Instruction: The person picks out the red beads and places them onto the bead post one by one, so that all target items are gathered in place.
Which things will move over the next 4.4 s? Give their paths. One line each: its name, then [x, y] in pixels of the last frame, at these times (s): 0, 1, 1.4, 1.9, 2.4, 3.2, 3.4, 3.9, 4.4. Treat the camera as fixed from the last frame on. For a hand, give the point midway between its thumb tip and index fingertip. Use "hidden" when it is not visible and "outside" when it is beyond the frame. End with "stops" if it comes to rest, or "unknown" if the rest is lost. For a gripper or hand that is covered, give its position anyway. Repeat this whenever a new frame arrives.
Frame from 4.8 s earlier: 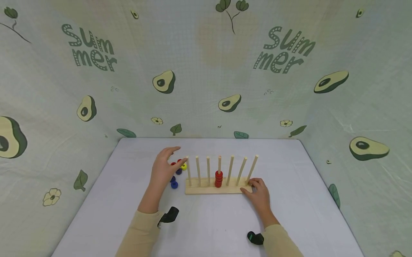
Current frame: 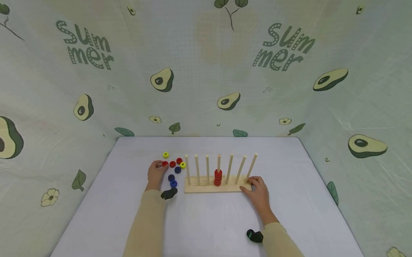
red bead: [165, 163] [162, 162] [163, 159] [165, 158] [170, 153] [184, 151] [191, 151] [203, 153] [211, 153]
left hand: [164, 166] [161, 163] [162, 159] [164, 159] [170, 154] [185, 154] [192, 153] [206, 155] [213, 155]

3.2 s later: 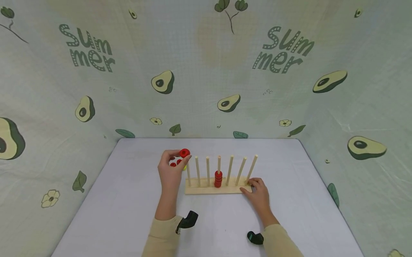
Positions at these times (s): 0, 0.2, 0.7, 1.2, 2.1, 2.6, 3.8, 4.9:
red bead: [185, 153] [191, 153] [204, 154] [211, 155] [216, 156] [218, 156] stops
left hand: [186, 155] [192, 155] [206, 157] [213, 157] [218, 158] [220, 158] stops

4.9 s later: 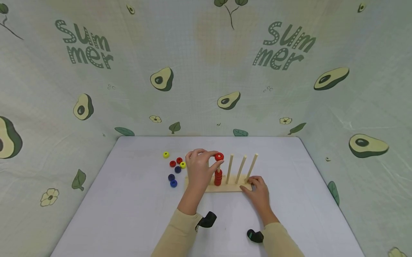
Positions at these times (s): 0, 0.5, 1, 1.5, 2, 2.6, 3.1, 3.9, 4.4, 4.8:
red bead: [219, 156] [219, 156] [219, 157] [218, 169] stops
left hand: [221, 157] [221, 156] [221, 157] [221, 159] [211, 156] [188, 154] [177, 156] [171, 161] [171, 164] [171, 165]

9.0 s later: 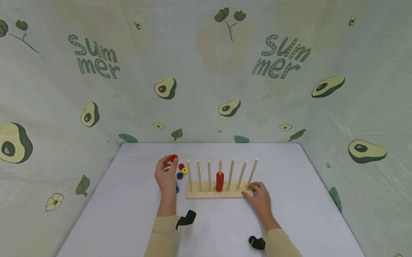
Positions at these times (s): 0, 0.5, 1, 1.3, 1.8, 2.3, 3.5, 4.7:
red bead: [174, 158] [182, 156] [195, 157] [204, 160] [212, 160] [216, 158] [220, 159] [220, 160]
left hand: [173, 158] [182, 157] [196, 158] [206, 161] [215, 161] [219, 159] [223, 160] [223, 160]

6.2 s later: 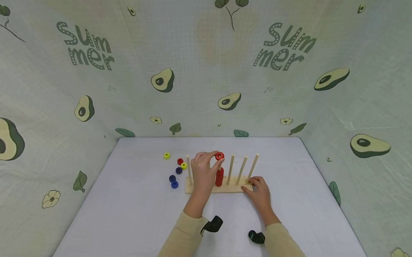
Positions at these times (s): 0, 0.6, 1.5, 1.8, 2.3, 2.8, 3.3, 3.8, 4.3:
red bead: [220, 156] [219, 157] [220, 157] [220, 157] [221, 158] [220, 166] stops
left hand: [223, 157] [223, 157] [223, 157] [223, 157] [224, 159] [224, 158] [213, 154] [194, 151] [182, 147]

